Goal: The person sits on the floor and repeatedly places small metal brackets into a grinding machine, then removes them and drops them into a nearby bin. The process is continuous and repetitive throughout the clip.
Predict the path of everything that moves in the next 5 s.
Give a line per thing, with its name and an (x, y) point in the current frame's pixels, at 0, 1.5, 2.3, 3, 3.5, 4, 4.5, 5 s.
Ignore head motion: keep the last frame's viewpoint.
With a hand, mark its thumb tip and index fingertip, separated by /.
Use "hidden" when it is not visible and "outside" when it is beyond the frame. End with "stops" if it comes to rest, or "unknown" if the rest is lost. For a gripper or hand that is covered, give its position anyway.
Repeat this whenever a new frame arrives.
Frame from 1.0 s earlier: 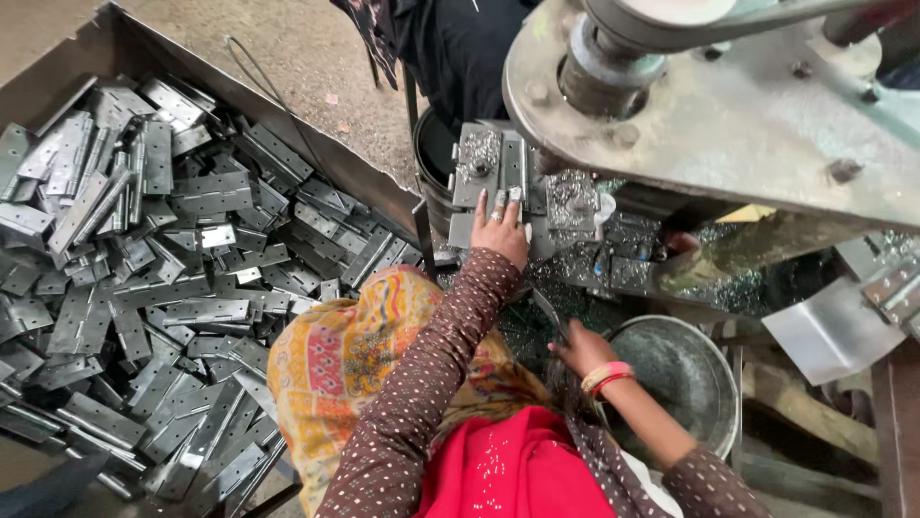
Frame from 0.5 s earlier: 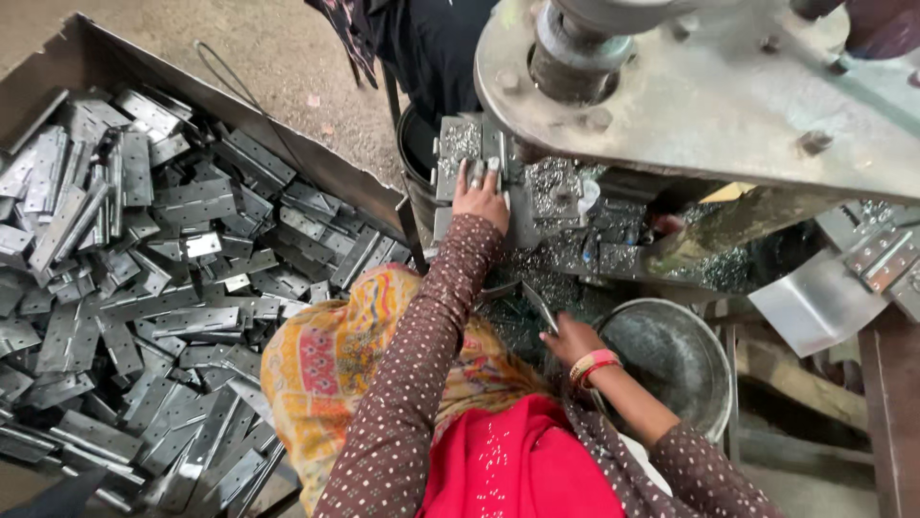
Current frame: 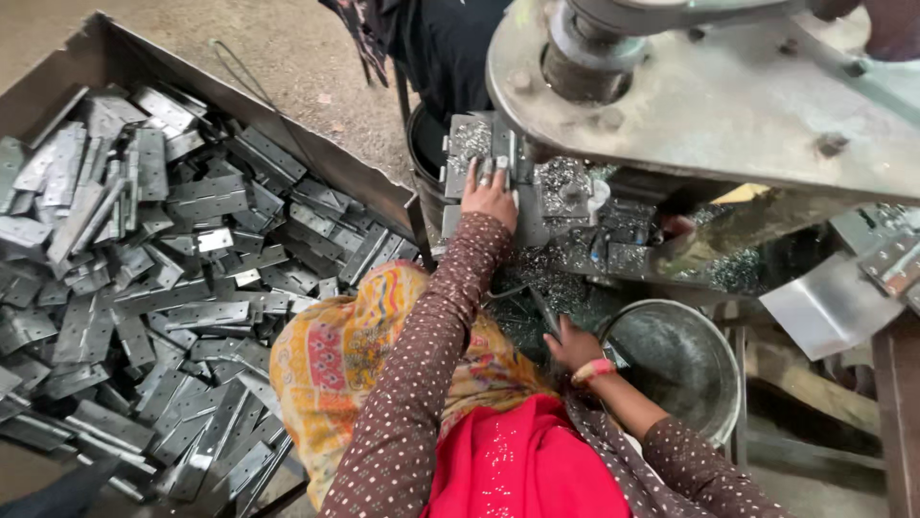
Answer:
steel hinge bracket: (507, 152) (516, 214) (507, 176) (510, 175) (509, 153) (515, 153) stops
left hand: (514, 212)/(516, 204) (527, 254)/(506, 248) (519, 220)/(507, 212) (519, 234)/(512, 225) (519, 197)/(510, 189) (508, 210)/(508, 210) (361, 238)/(348, 226) (368, 244)/(357, 240)
right hand: (542, 344)/(561, 327) (566, 301)/(575, 287) (551, 334)/(569, 321) (543, 342)/(561, 334) (548, 334)/(567, 329) (549, 336)/(570, 330) (556, 326)/(580, 322) (556, 325)/(578, 311)

